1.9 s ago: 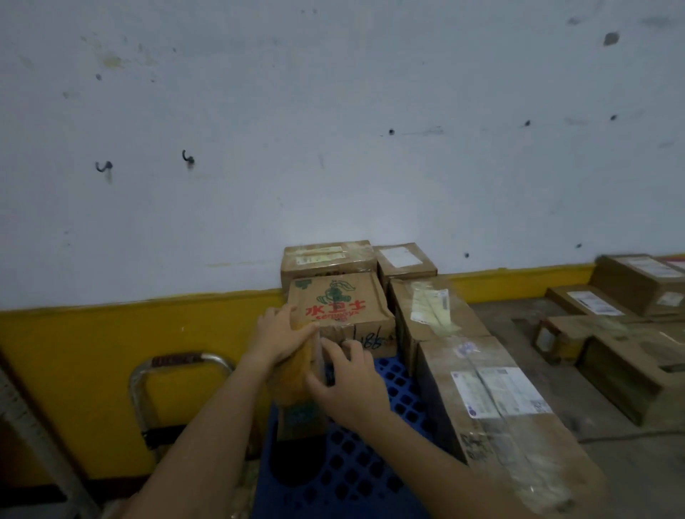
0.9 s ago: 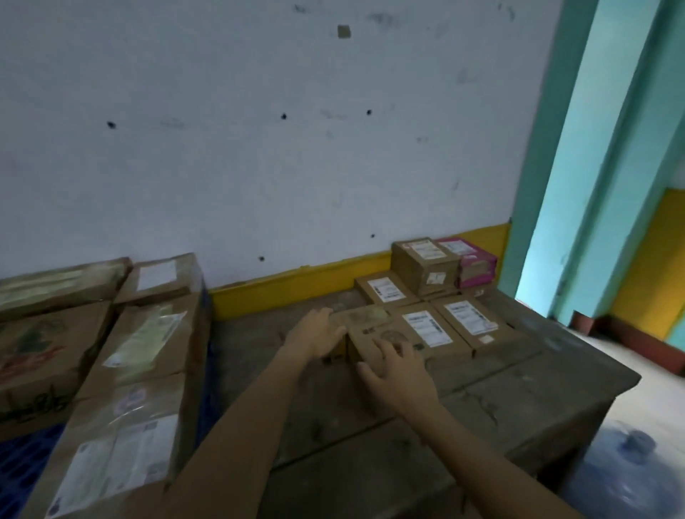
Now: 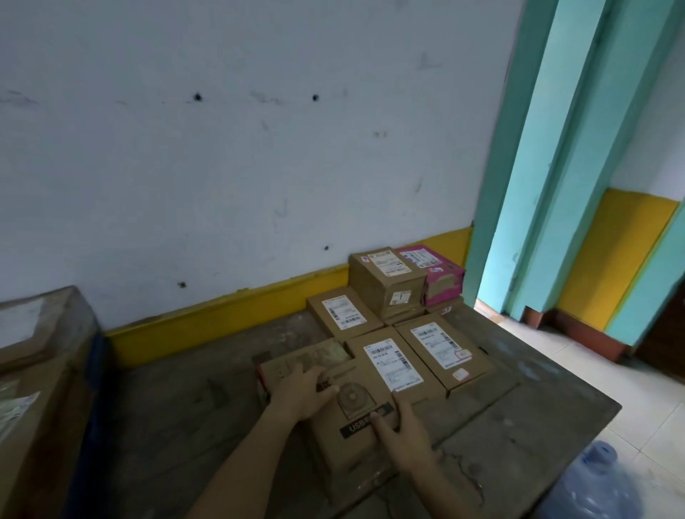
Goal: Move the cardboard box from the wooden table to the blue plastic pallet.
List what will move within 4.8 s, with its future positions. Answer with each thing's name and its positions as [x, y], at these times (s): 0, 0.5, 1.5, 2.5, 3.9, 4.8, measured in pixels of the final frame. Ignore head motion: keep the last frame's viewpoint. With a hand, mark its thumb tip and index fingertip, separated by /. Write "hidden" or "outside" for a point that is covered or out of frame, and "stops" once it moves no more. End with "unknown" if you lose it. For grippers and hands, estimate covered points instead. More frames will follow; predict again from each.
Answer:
USB fan cardboard box: [351, 417] [359, 421] outside outside outside outside
left hand: [337, 383]/[325, 366] [342, 382]/[325, 360] outside outside outside [303, 412]/[285, 383]
right hand: [370, 409]/[389, 387] [387, 413]/[408, 383] unknown

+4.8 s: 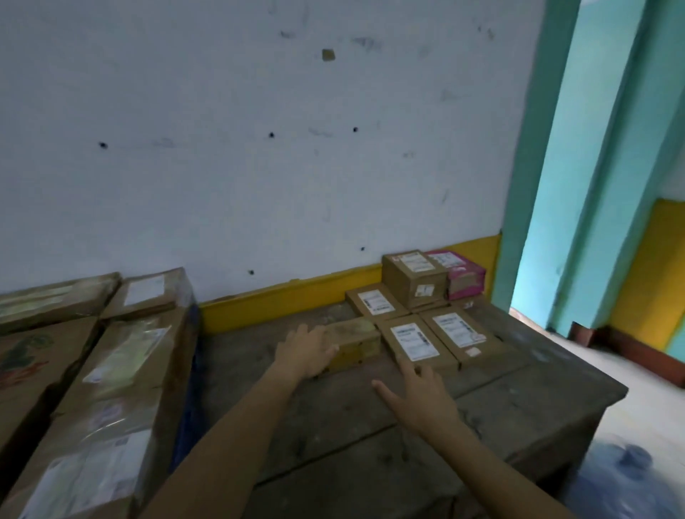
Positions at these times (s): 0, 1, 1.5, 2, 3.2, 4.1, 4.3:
brown box with label and purple sticker: [414, 277] [414, 271] [411, 274] [409, 253] outside outside outside
left hand: [336, 344]/[324, 329] [397, 256]/[391, 253] [400, 259]/[394, 254] [394, 237]/[384, 231] outside outside outside
right hand: [372, 378]/[395, 347] [420, 267]/[433, 257] [420, 272]/[433, 260] [419, 256]/[433, 239] outside/[23, 352] outside outside

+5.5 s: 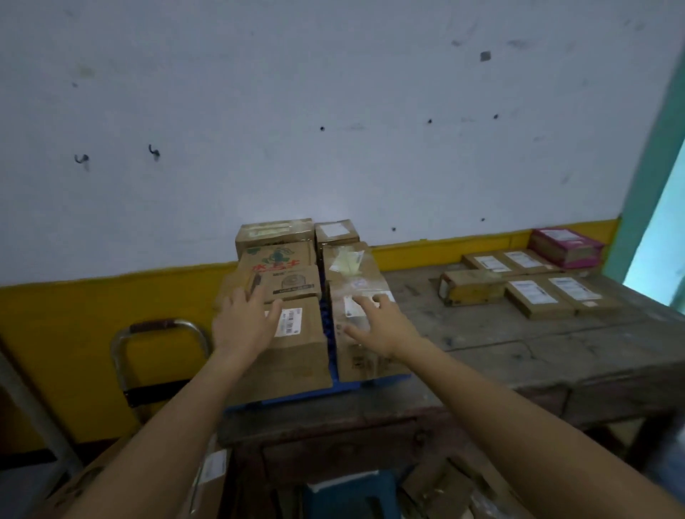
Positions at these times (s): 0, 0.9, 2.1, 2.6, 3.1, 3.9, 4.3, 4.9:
small oblong yellowish box: [472, 287] [472, 287] [470, 291] [451, 247] [382, 233] [291, 240] [283, 240] [276, 232]
left hand: [277, 296]/[263, 279] [506, 300]/[487, 288] [459, 272]/[444, 267] [449, 230]/[431, 223] [383, 214]/[364, 205] [272, 215]/[263, 207] [264, 215]/[256, 209] [260, 212]/[250, 205]
right hand: [340, 321]/[354, 291] [550, 309]/[549, 291] [483, 278]/[487, 270] [477, 236]/[477, 226] [416, 217]/[415, 207] [305, 220]/[314, 212] [296, 216]/[305, 208] [278, 208]/[289, 202]

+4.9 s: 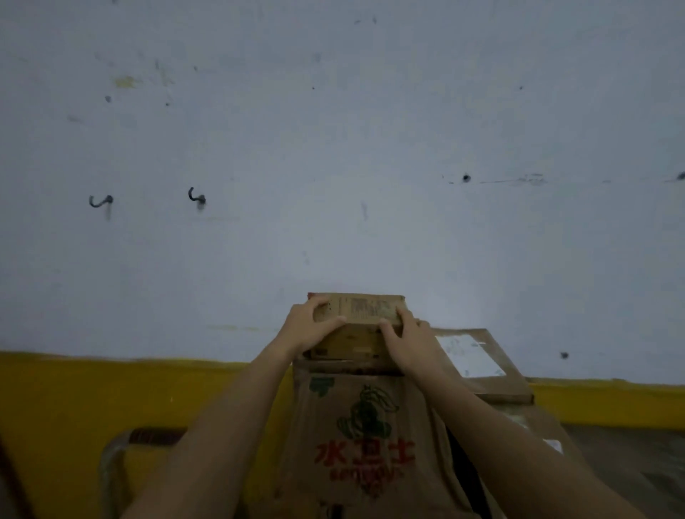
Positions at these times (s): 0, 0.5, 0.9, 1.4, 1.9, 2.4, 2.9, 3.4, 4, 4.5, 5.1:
small oblong yellowish box: [356, 323] [345, 308] [349, 307] [328, 302] stops
left hand: [347, 315]/[329, 295] [328, 306]/[317, 283] [328, 305]/[312, 276] [456, 310]/[430, 277] outside outside outside outside outside outside outside
right hand: [382, 314]/[399, 300] [364, 312]/[378, 287] [373, 311]/[389, 280] [512, 382]/[513, 339] outside outside outside outside outside outside outside

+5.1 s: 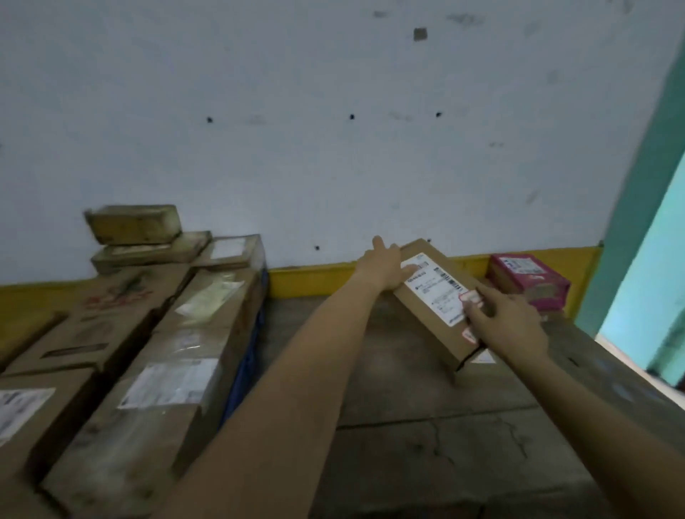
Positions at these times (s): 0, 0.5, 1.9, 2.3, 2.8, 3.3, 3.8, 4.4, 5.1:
flat labeled box with red stickers: [439, 297] [290, 289] [230, 245] stops
flat brown box with white label: [479, 366] [479, 366] [479, 366] [479, 366] [479, 366] [467, 352] [467, 364] [473, 380] [476, 385]
left hand: [415, 264]/[392, 251] [266, 262]/[248, 245] [223, 241]/[221, 242] [246, 231]/[246, 229] [410, 293]/[405, 282] [448, 326]/[441, 313] [452, 332]/[444, 319] [466, 359]/[453, 339] [464, 361]/[453, 342]
right hand: [467, 297]/[476, 280] [310, 283]/[326, 265] [213, 251]/[233, 244] [265, 257]/[285, 243] [428, 327]/[445, 312] [474, 362]/[492, 347] [470, 359]/[486, 348] [478, 384]/[496, 369] [489, 392]/[502, 379]

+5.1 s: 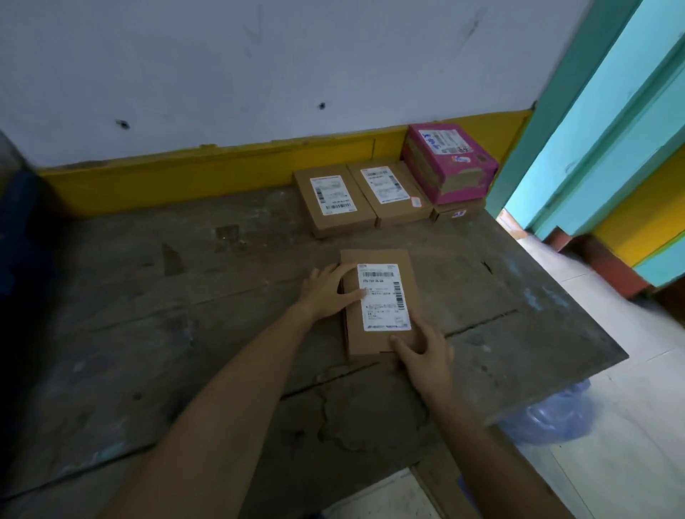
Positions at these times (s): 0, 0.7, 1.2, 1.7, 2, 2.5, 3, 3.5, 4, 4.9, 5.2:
flat brown box with white label: [380, 302] [326, 245] [17, 223] outside outside outside outside outside hidden hidden hidden
flat brown box with white label: [333, 199] [333, 199] [333, 199] [333, 199] [333, 199] [333, 199] [333, 199] [333, 199] [336, 195] [334, 219] [319, 221]
left hand: [364, 289]/[353, 262] [307, 267]/[284, 236] outside outside outside outside outside [283, 188]/[268, 172] [318, 193]/[309, 180] [315, 196]/[291, 192] [297, 198]/[270, 194]
right hand: [392, 335]/[409, 310] [326, 317]/[348, 275] outside outside outside outside [56, 260]/[116, 225] [329, 230]/[348, 213] [345, 219]/[361, 206] [338, 242]/[355, 219] [329, 244]/[345, 221]

